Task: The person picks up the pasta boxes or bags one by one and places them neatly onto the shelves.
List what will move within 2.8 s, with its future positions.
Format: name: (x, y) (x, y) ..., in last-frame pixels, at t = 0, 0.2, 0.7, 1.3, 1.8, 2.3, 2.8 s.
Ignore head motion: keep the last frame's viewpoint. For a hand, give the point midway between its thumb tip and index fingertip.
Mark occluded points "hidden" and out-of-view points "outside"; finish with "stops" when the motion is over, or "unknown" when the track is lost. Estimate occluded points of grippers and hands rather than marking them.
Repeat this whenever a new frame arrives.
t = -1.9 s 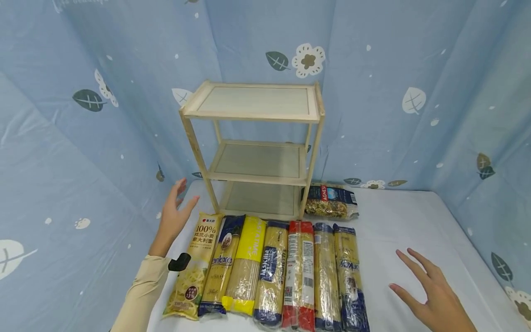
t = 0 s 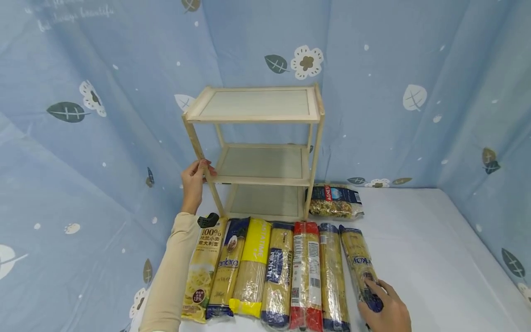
blue-ended spaghetti bag with logo: (362, 271) (365, 267) (374, 244) (372, 206) (369, 170) (365, 135) hidden
right hand: (367, 296) (371, 293) (380, 265) (382, 226) (381, 188) (380, 148) unknown

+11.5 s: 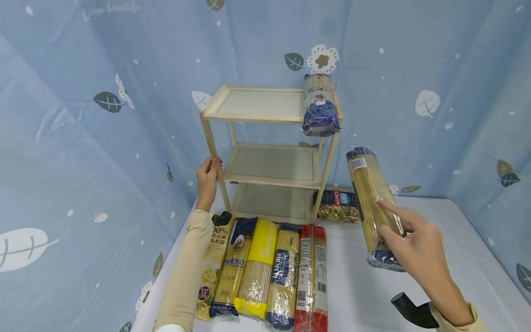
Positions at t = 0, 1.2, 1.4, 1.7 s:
blue-ended clear spaghetti bag with barcode: (375, 207) (363, 107) (352, 97) hidden
right hand: (383, 214) (374, 109) (361, 95) unknown

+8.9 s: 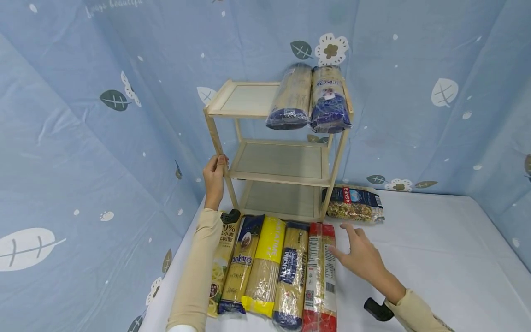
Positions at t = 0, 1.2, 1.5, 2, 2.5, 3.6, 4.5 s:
red-ended spaghetti bag: (320, 277) (326, 277) (332, 276) (360, 256) (369, 231) (388, 137) hidden
right hand: (334, 239) (322, 284) (331, 284) (358, 261) (371, 229) (395, 132) unknown

